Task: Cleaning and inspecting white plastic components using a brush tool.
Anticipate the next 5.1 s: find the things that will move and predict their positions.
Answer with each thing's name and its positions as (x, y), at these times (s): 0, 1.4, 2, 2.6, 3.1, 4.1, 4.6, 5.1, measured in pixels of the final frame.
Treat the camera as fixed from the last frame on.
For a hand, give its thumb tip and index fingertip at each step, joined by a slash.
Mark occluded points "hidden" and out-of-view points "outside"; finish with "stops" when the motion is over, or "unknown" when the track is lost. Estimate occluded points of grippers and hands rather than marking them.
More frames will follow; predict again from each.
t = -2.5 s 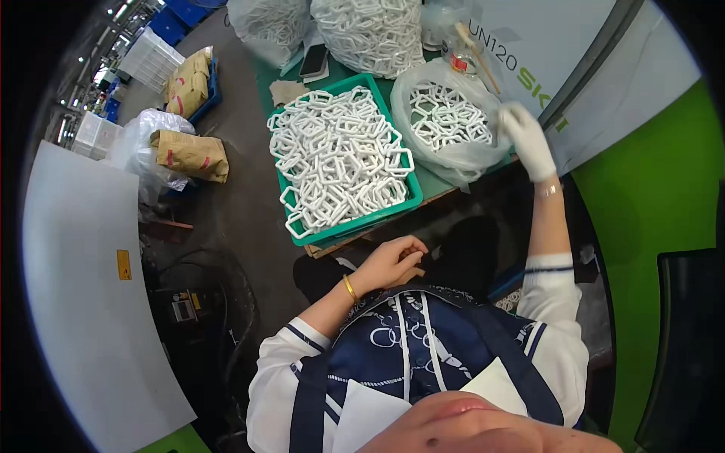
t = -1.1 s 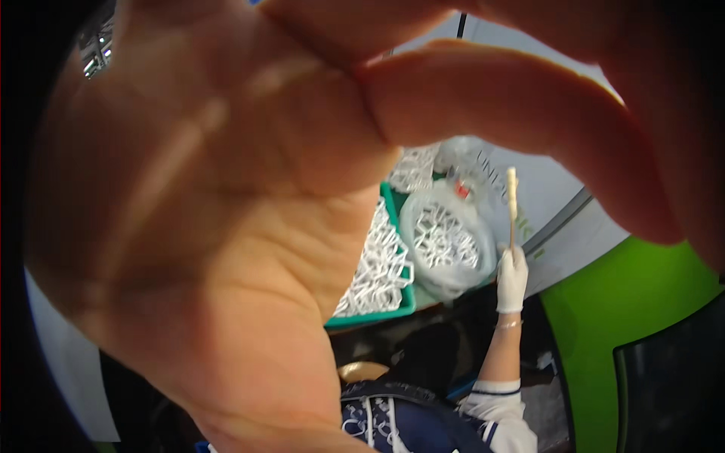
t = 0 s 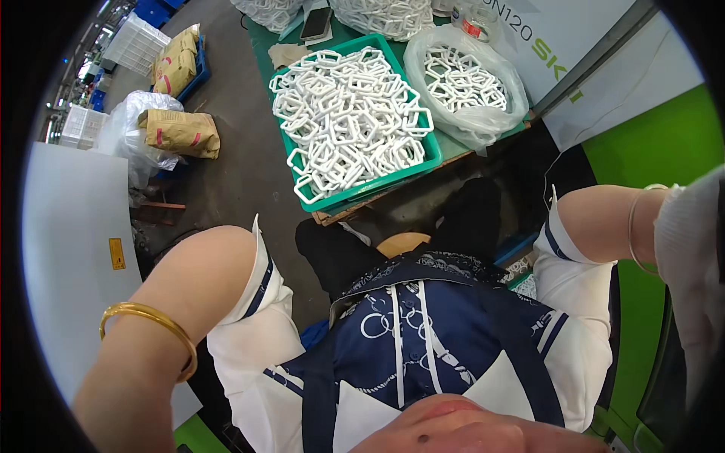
cloth-wrapped brush tool: hidden hidden hidden hidden (510, 151) (491, 147) (425, 118) (438, 95)
bunch of white plastic links: hidden hidden hidden hidden hidden (374, 112) (365, 117) (414, 133)
left hand: (104, 261)/(88, 201) (151, 251)/(134, 224) (165, 306)/(161, 290) (148, 324)/(149, 314) (386, 113)/(386, 87) (370, 123)/(381, 103) (358, 120)/(360, 102) (409, 131)/(412, 113)
right hand: (695, 148)/(683, 117) (704, 176)/(701, 140) (706, 160)/(694, 128) (675, 93)/(638, 54) (476, 147)/(457, 153) (460, 152)/(444, 159) (437, 155)/(426, 151) (419, 146)/(419, 135)

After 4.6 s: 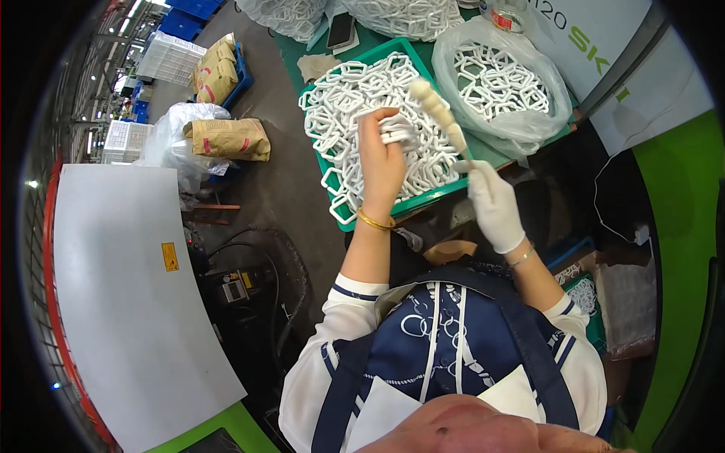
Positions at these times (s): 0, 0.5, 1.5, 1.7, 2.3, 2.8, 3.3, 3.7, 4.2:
cloth-wrapped brush tool: (454, 136) (466, 110) (475, 115) (451, 123) (494, 102) (470, 146) (579, 122) (575, 130) (560, 127)
bunch of white plastic links: (397, 133) (446, 150) (431, 148) (441, 154) (448, 142) (453, 140) (474, 70) hidden hidden
left hand: (390, 135)/(390, 118) (441, 148)/(442, 128) (429, 133)/(443, 125) (446, 138)/(463, 128) (433, 140)/(442, 117) (443, 145)/(444, 117) (459, 64)/(448, 35) (498, 119)/(484, 106) (418, 102)/(424, 83)
right hand: (471, 173)/(461, 167) (450, 165)/(452, 151) (481, 156)/(479, 152) (454, 167)/(460, 153) (483, 144)/(483, 144) (496, 172)/(496, 172) (578, 156)/(563, 156) (575, 165)/(561, 165) (562, 161)/(549, 161)

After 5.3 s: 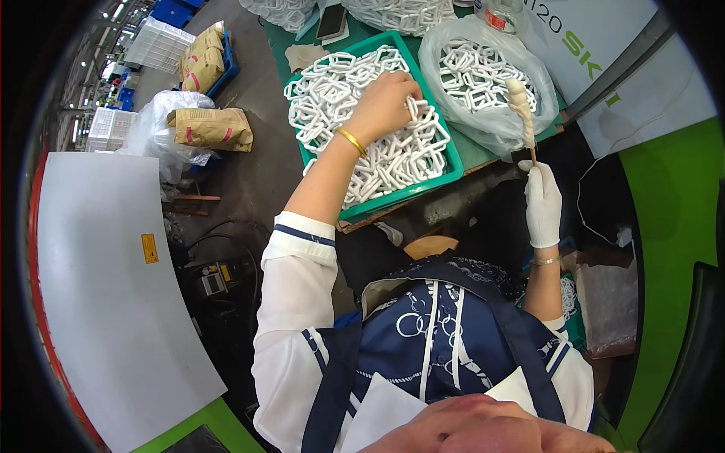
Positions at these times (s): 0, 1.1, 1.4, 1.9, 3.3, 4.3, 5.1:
cloth-wrapped brush tool: (528, 130) (473, 138) (461, 120) (462, 119) (448, 175) (573, 157) (577, 176)
bunch of white plastic links: (413, 108) (406, 110) (425, 134) (450, 160) (433, 137) hidden hidden
left hand: (413, 107)/(415, 97) (398, 111)/(405, 96) (417, 134)/(421, 117) (451, 152)/(465, 135) (428, 125)/(449, 102) (503, 161)/(496, 148) (421, 125)/(430, 101)
right hand: (533, 168)/(522, 163) (488, 173)/(482, 162) (458, 161)/(457, 147) (462, 162)/(457, 169) (480, 191)/(477, 194) (573, 185)/(560, 187) (577, 205)/(563, 206)

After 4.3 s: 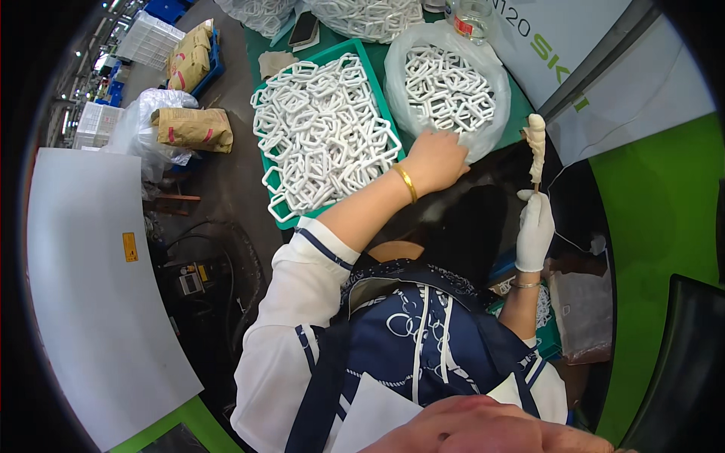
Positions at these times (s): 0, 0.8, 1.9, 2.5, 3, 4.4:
cloth-wrapped brush tool: (537, 166) (541, 185) (475, 187) (406, 158) (469, 142) (429, 134)
bunch of white plastic links: hidden (390, 130) (375, 66) (379, 126) (436, 171) (417, 161)
left hand: (464, 170)/(457, 157) (379, 134)/(389, 110) (367, 61)/(369, 53) (374, 124)/(379, 113) (435, 177)/(442, 157) (420, 152)/(444, 138)
right hand: (536, 195)/(522, 197) (540, 216)/(526, 216) (476, 223)/(471, 218) (424, 192)/(421, 185) (442, 182)/(444, 172) (419, 176)/(424, 167)

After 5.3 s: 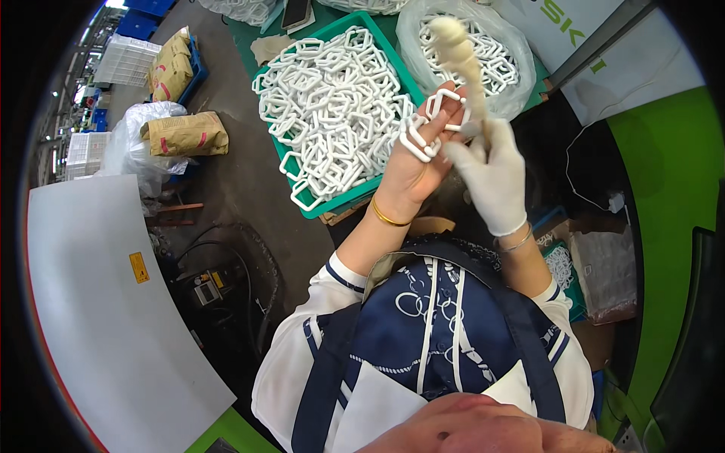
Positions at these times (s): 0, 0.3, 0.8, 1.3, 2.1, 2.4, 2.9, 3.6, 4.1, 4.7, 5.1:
cloth-wrapped brush tool: (476, 96) (504, 85) (550, 110) (520, 105) (517, 86) (515, 116) (508, 117) (465, 105) (465, 88) (437, 114) (453, 96)
bunch of white plastic links: (433, 125) (428, 120) (455, 41) hidden hidden hidden hidden hidden hidden hidden hidden
bunch of white plastic links: hidden hidden hidden hidden (342, 78) (327, 79) (338, 57) (384, 86) (442, 127) (423, 131) (453, 133)
left hand: (446, 117)/(450, 87) (437, 115)/(437, 83) (452, 48)/(441, 13) (390, 82)/(387, 58) (350, 88)/(348, 66) (325, 84)/(331, 65) (335, 61)/(341, 45) (376, 87)/(374, 73) (443, 119)/(442, 105) (439, 111)/(436, 96) (429, 126)/(440, 107)
right hand: (454, 143)/(467, 133) (477, 128)/(486, 123) (548, 139)/(535, 143) (534, 134)/(530, 129) (535, 116)/(532, 109) (531, 147)/(522, 142) (525, 148)/(516, 142) (481, 139)/(475, 131) (457, 128)/(455, 114) (432, 162)/(436, 125) (456, 143)/(462, 127)

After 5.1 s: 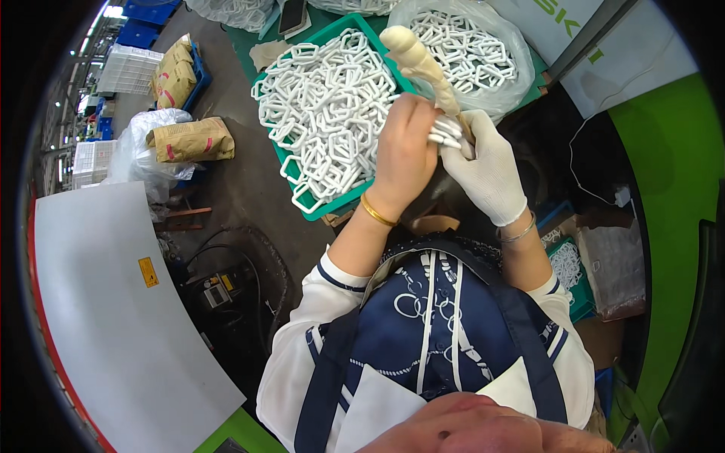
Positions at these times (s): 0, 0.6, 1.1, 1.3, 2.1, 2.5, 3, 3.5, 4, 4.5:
cloth-wrapped brush tool: (444, 94) (447, 103) (445, 94) (455, 99) (485, 105) (439, 122) (442, 121) (546, 99) (544, 112) (529, 108)
bunch of white plastic links: (446, 131) (425, 125) (429, 128) (433, 122) (416, 124) (439, 114) (431, 112) hidden hidden hidden
left hand: (423, 125)/(432, 106) (430, 104)/(459, 93) (436, 116)/(451, 98) (432, 117)/(445, 100) (417, 120)/(429, 88) (433, 114)/(441, 90) (430, 119)/(432, 86) (427, 40)/outside (353, 110)/(364, 85) (346, 108)/(355, 84)
right hand: (449, 141)/(455, 125) (443, 138)/(449, 121) (451, 134)/(464, 120) (446, 144)/(462, 129) (471, 146)/(463, 143) (454, 151)/(456, 147) (469, 148)/(466, 157) (551, 131)/(535, 138) (548, 141)/(535, 148) (535, 138)/(523, 146)

